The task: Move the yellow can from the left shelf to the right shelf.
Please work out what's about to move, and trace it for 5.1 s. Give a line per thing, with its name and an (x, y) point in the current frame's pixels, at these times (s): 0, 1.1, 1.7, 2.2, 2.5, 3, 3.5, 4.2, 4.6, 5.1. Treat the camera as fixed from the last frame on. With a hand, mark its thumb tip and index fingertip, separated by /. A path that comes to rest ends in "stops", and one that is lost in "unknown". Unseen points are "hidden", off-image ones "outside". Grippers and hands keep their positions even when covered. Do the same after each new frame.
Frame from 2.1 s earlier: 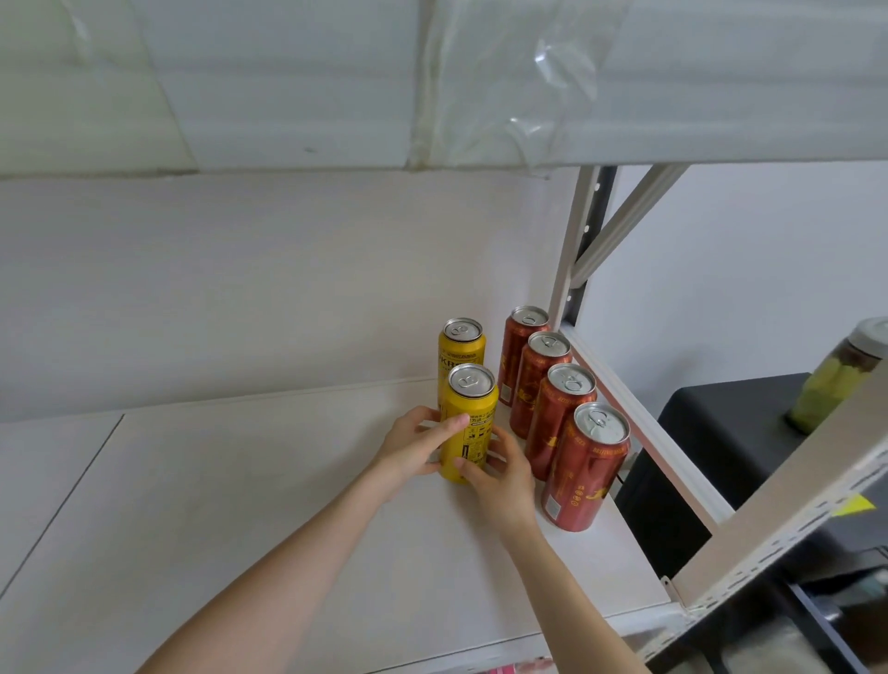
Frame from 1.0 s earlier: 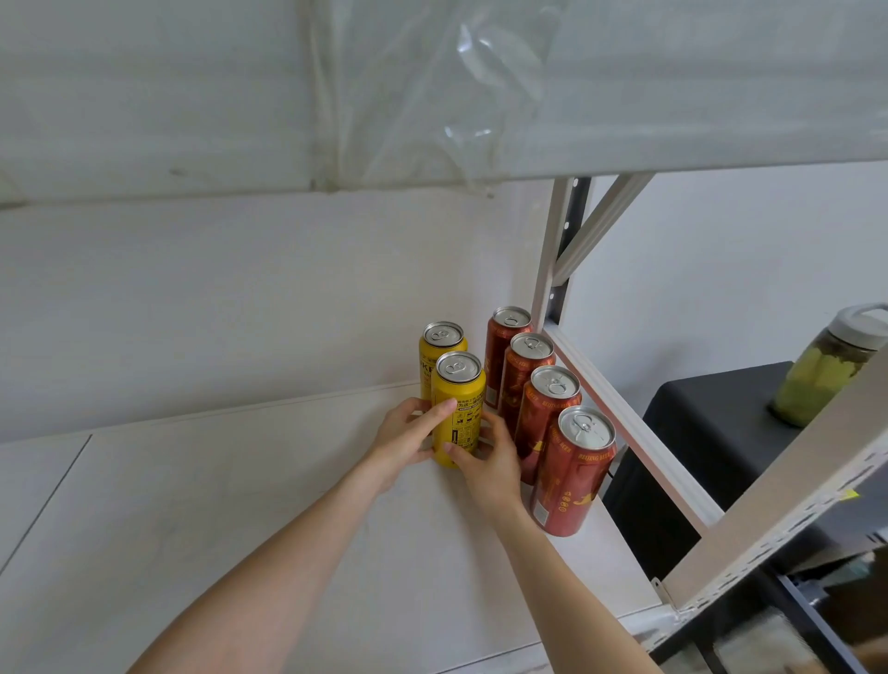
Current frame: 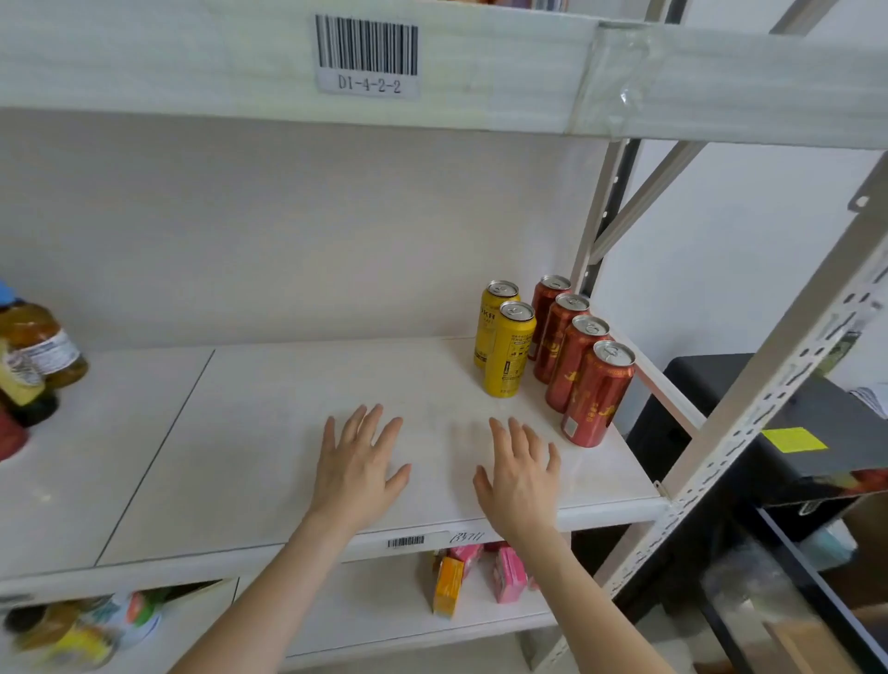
red can: (6, 434) (6, 434) (6, 434) (6, 434) (11, 405) (13, 409) outside outside (46, 523) (172, 540)
left hand: (402, 473)/(390, 429) (53, 635)/(55, 551) outside outside outside outside outside outside outside outside
right hand: (480, 466)/(497, 421) (167, 610)/(200, 532) (21, 539)/(65, 472) outside outside outside outside outside outside (66, 491)/(115, 487)

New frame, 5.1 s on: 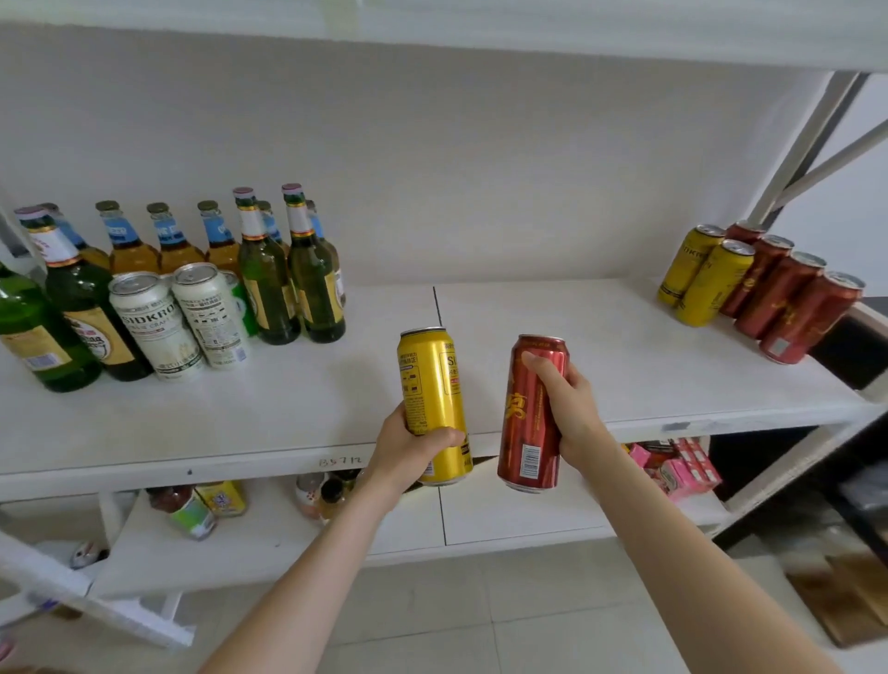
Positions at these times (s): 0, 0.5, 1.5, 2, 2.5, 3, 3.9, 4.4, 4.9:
yellow can: (434, 404) (557, 366) (797, 348) (759, 321) (745, 307) stops
red can: (533, 413) (620, 385) (828, 372) (815, 359) (813, 356) (807, 356) stops
left hand: (464, 434)/(445, 401) (578, 393)/(558, 363) (815, 380)/(768, 351) (771, 355)/(739, 326) (759, 340)/(717, 315) (741, 340)/(711, 316) (728, 348)/(693, 320) (705, 366)/(693, 330) (717, 422)/(705, 375)
right hand: (522, 361)/(526, 365) (626, 329)/(627, 336) (867, 324)/(866, 316) (851, 327)/(868, 307) (857, 332)/(874, 306) (860, 332)/(868, 306) (862, 335)/(874, 310) outside (867, 425)/(887, 379)

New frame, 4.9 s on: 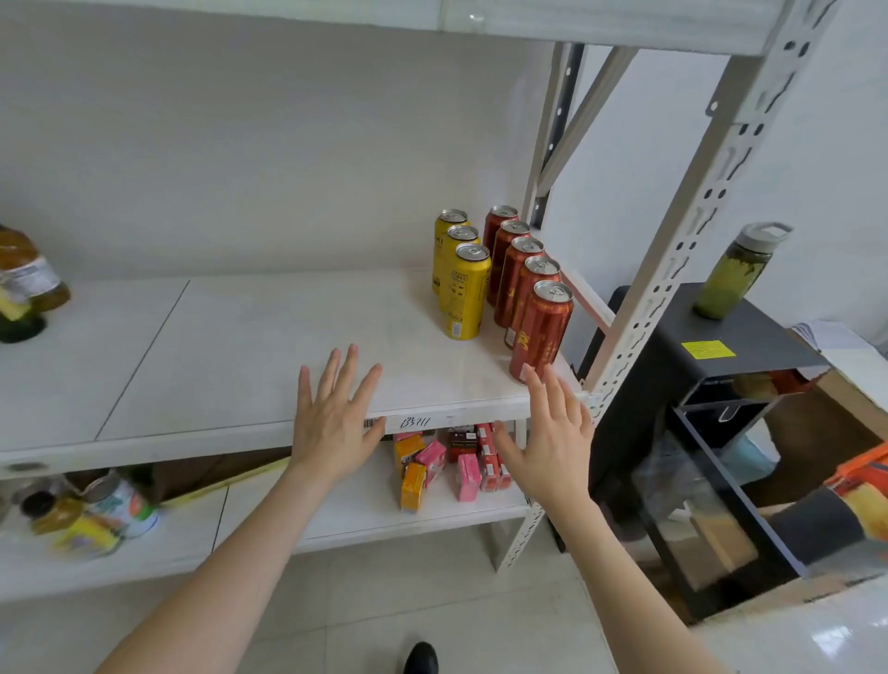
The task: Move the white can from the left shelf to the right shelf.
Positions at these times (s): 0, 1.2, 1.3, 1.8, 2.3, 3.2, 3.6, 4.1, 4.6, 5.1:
left hand: (380, 419)/(371, 368) outside outside outside outside outside outside outside outside outside
right hand: (496, 417)/(528, 367) (76, 466)/(107, 399) (59, 461)/(89, 396) outside outside outside outside outside outside outside

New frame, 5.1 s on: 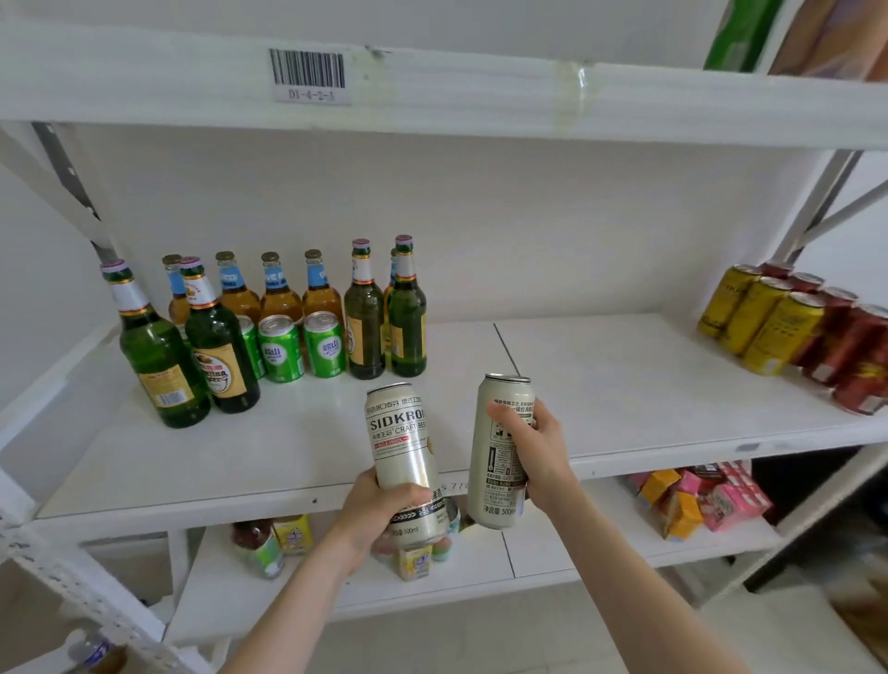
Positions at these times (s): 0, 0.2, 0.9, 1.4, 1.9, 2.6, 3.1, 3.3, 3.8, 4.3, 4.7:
white Sidkron can: (407, 464) (480, 473) (653, 425) (735, 388) (751, 359) (687, 319) (681, 320) (681, 321) (686, 321) (722, 330) (737, 329)
white Sidkron can: (501, 450) (571, 460) (723, 430) (800, 388) (790, 351) (716, 303) (698, 301) (698, 302) (692, 295) stops
left hand: (432, 497)/(425, 473) (511, 508)/(493, 481) (682, 462)/(652, 436) (760, 418)/(728, 397) (777, 386)/(735, 367) (707, 345)/(676, 328) (699, 345)/(670, 328) (699, 347)/(670, 330) (704, 352)/(668, 334) (729, 367)/(693, 348) (742, 367)/(711, 347)
right hand: (488, 409)/(494, 408) (556, 421)/(562, 420) (715, 392)/(713, 395) (794, 355)/(787, 353) (788, 323)/(780, 321) (712, 285)/(715, 280) (692, 290)/(698, 277) (692, 291)/(698, 279) (716, 313)/(718, 303) (720, 339)/(722, 313) (735, 335)/(736, 314)

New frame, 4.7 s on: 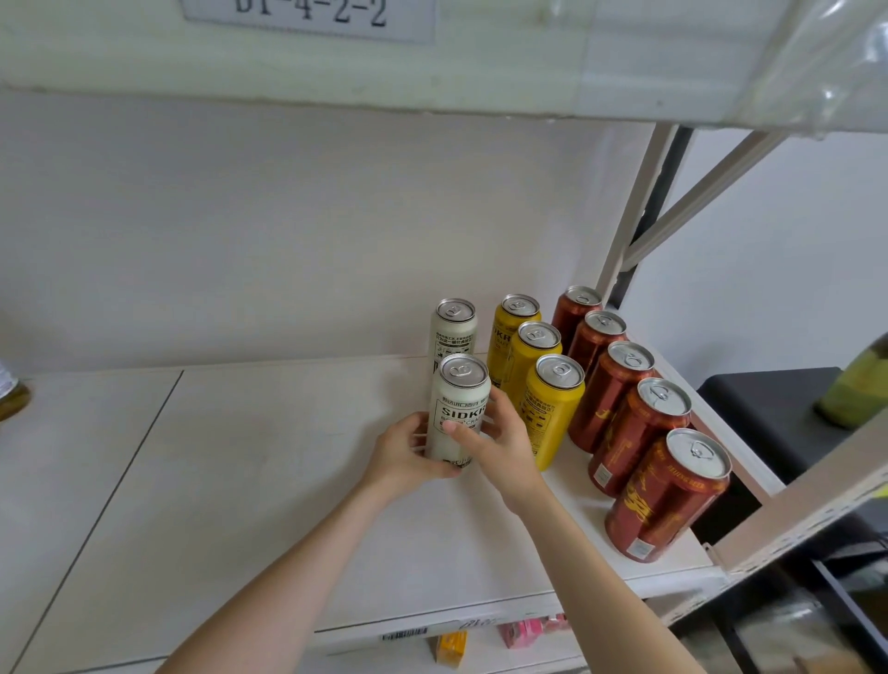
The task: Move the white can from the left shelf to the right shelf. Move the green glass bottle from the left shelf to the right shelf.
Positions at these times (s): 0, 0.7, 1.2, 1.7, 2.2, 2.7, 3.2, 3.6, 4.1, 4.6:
white Sidkron can: (457, 410) (461, 381) stops
left hand: (462, 471)/(446, 426) (461, 437)/(445, 402) (457, 437)/(445, 402) (348, 444)/(337, 419) (277, 550)/(274, 504) outside/(125, 636) outside outside outside outside
right hand: (444, 424)/(467, 383) (448, 390)/(474, 358) (449, 388)/(474, 359) (468, 434)/(484, 410) (432, 544)/(443, 488) outside/(332, 612) outside/(25, 663) outside outside outside

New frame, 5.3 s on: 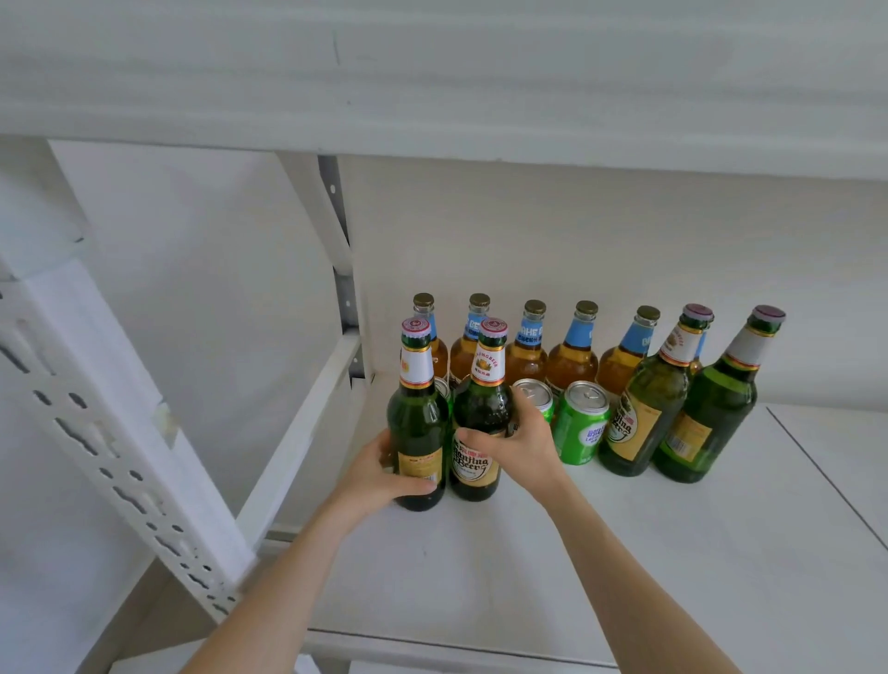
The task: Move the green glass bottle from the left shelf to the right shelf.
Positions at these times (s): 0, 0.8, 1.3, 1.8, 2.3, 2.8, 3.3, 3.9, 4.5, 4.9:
green glass beer bottle: (418, 428) (413, 487) (443, 562) (672, 665) outside outside outside outside outside outside
green glass beer bottle: (480, 422) (511, 470) (597, 569) (810, 645) outside outside outside outside outside outside
left hand: (439, 486)/(421, 434) (442, 554)/(424, 491) (473, 617)/(455, 559) outside/(636, 626) outside/(883, 668) outside outside outside outside outside
right hand: (459, 431)/(483, 389) (488, 456)/(509, 428) (573, 543)/(597, 512) (786, 613)/(796, 578) outside outside outside outside outside outside

